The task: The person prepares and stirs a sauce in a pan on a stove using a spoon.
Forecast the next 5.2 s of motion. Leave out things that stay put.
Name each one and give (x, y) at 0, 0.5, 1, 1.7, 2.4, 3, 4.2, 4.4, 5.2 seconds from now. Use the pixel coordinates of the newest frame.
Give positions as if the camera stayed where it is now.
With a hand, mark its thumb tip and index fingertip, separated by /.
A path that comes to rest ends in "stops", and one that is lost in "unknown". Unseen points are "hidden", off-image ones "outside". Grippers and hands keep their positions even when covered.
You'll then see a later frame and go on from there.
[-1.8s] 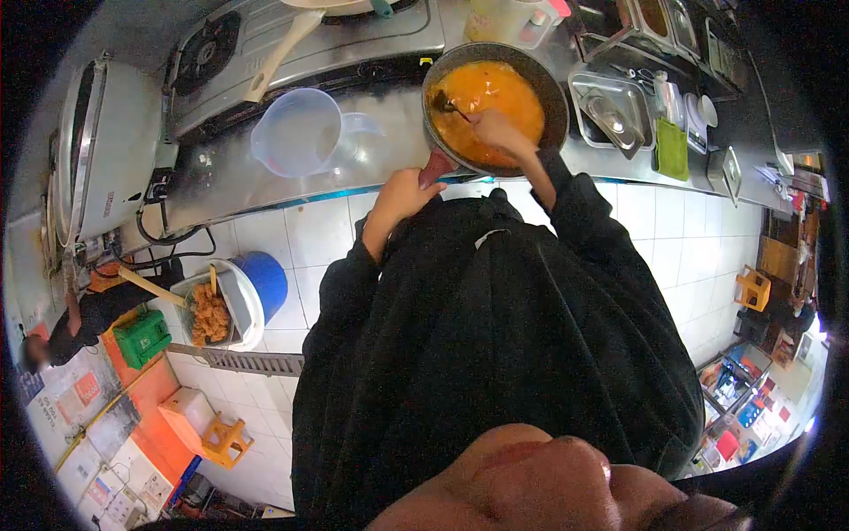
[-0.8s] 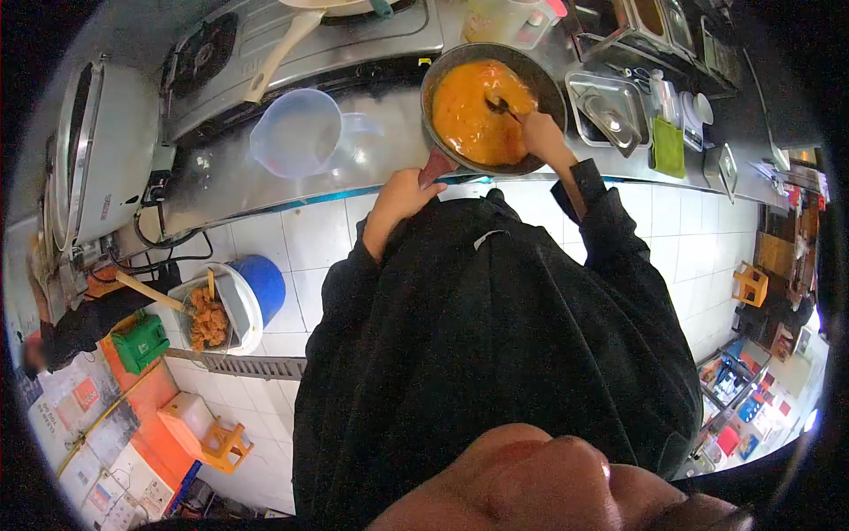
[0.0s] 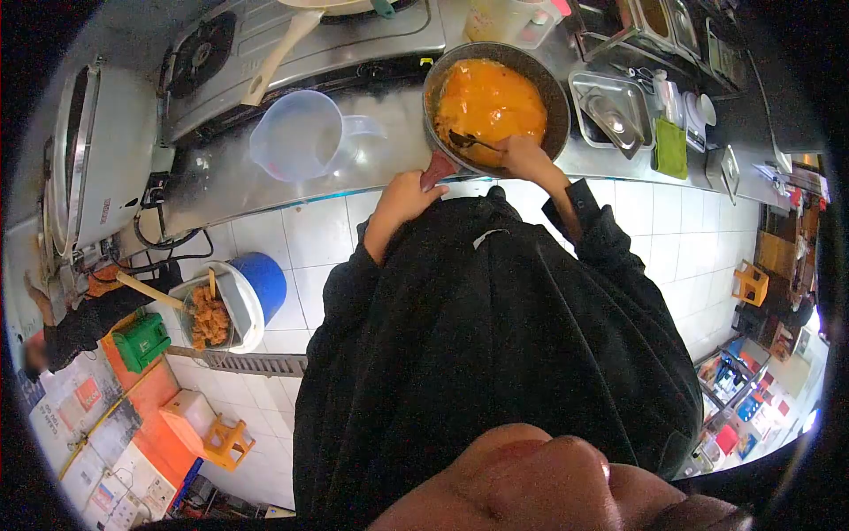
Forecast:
dark metal spoon: (475, 142) (454, 126) (458, 131) (471, 126) (456, 114) (475, 105) (464, 124) (482, 103) (462, 130)
right hand: (504, 154)/(493, 145) (473, 143)/(474, 146) (470, 146)/(475, 144) (493, 132)/(494, 140) (482, 124)/(483, 133) (495, 121)/(494, 122) (474, 131)/(468, 121) (492, 129)/(488, 124) (472, 152)/(474, 148)

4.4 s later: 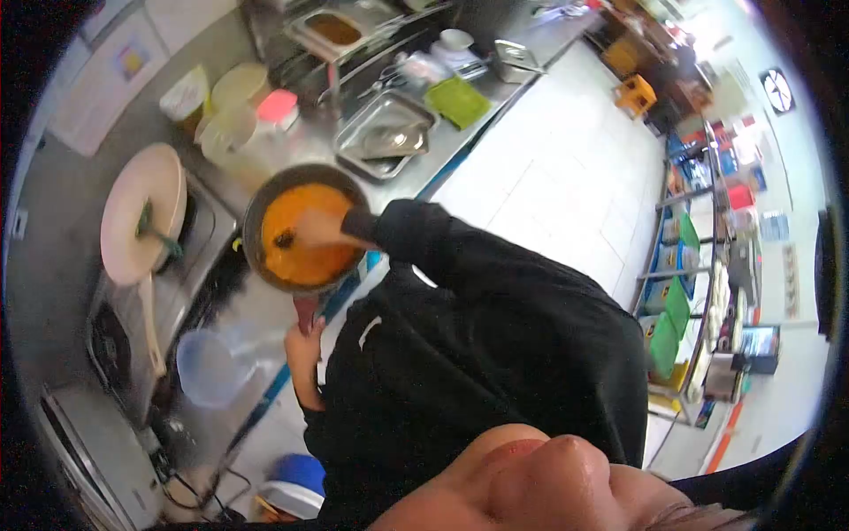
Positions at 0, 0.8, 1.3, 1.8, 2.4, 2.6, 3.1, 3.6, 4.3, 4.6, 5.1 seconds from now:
dark metal spoon: (291, 238) (298, 268) (318, 269) (277, 236) (296, 204) (306, 192) (276, 250) (295, 276) (270, 267) (280, 261) (340, 247)
right hand: (312, 249)/(309, 246) (317, 276)/(318, 270) (335, 269)/(334, 263) (292, 246)/(297, 243) (314, 196)/(319, 195) (321, 195)/(315, 191) (291, 248)/(286, 251) (316, 277)/(315, 276) (285, 269)/(281, 273) (293, 266)/(291, 265) (354, 244)/(356, 240)

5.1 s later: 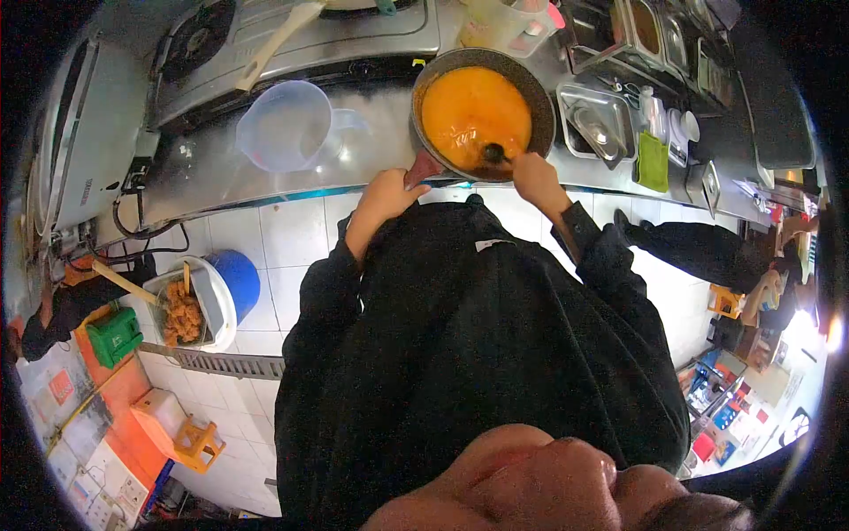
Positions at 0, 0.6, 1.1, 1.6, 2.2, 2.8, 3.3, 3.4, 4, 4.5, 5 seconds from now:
dark metal spoon: (501, 157) (477, 95) (443, 127) (519, 100) (457, 137) (454, 148) (529, 119) (527, 130) (457, 154) (501, 114) (459, 143)
right hand: (516, 168)/(516, 166) (484, 110)/(485, 108) (467, 144)/(454, 134) (535, 116)/(529, 108) (483, 153)/(472, 142) (479, 165)/(475, 153) (549, 131)/(546, 124) (547, 138)/(545, 135) (478, 163)/(472, 156) (512, 128)/(513, 118) (482, 160)/(474, 146)

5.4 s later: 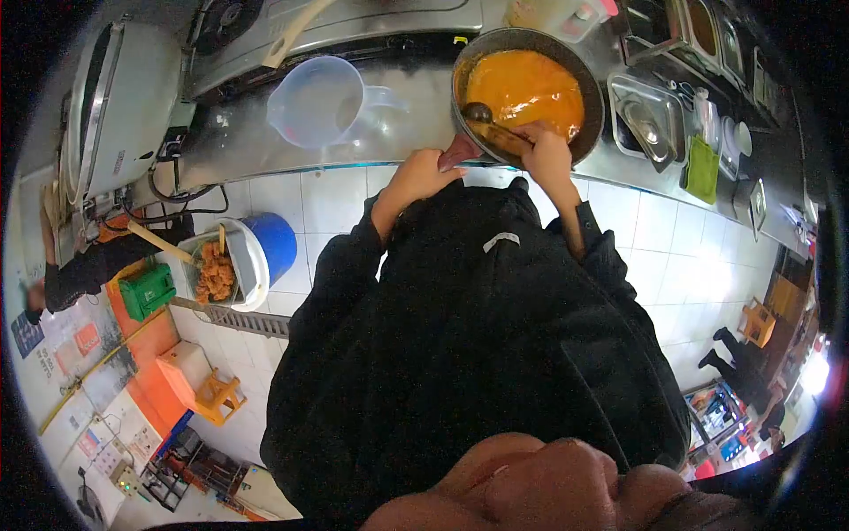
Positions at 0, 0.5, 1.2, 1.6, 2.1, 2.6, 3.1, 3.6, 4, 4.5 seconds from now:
dark metal spoon: (494, 123) (518, 142) (507, 109) (488, 104) (489, 110) (485, 84) (479, 110) (487, 112) (503, 92) (481, 92)
right hand: (521, 140)/(519, 127) (539, 151)/(540, 151) (529, 124)/(528, 122) (507, 120)/(509, 117) (503, 121)/(507, 124) (498, 103)/(499, 97) (494, 123)/(496, 121) (500, 125)/(500, 124) (521, 103)/(519, 107) (488, 109)/(488, 108)

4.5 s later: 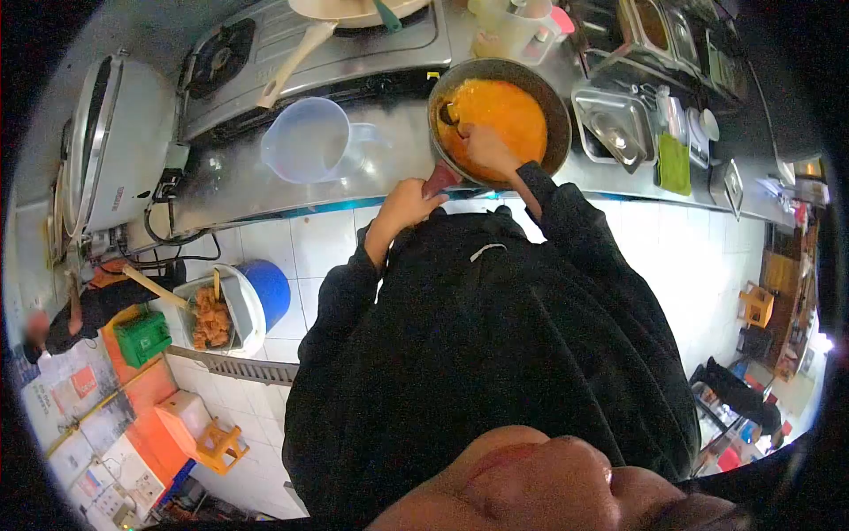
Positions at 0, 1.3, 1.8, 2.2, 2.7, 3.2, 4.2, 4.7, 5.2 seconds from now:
dark metal spoon: (455, 122) (467, 149) (475, 103) (526, 119) (462, 136) (499, 110) (462, 145) (499, 141) (470, 155)
right hand: (463, 137)/(463, 137) (488, 160)/(490, 165) (488, 113)/(490, 112) (538, 131)/(540, 129) (473, 149)/(472, 144) (518, 122)/(515, 114) (482, 160)/(479, 149) (524, 162)/(519, 154) (490, 169)/(488, 160)

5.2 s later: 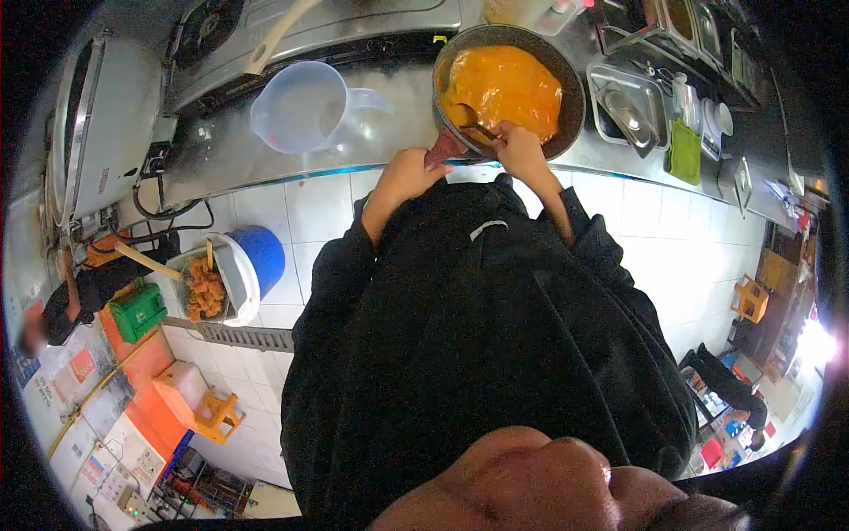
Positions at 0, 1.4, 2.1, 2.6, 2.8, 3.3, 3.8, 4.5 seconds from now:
dark metal spoon: (478, 125) (483, 132) (521, 129) (471, 85) (497, 65) (527, 119) (463, 100) (503, 78)
right hand: (497, 141)/(496, 131) (511, 149)/(514, 142) (540, 135)/(544, 136) (485, 101)/(486, 100) (510, 76)/(517, 75) (546, 127)/(551, 128) (479, 115)/(478, 111) (526, 94)/(519, 83)

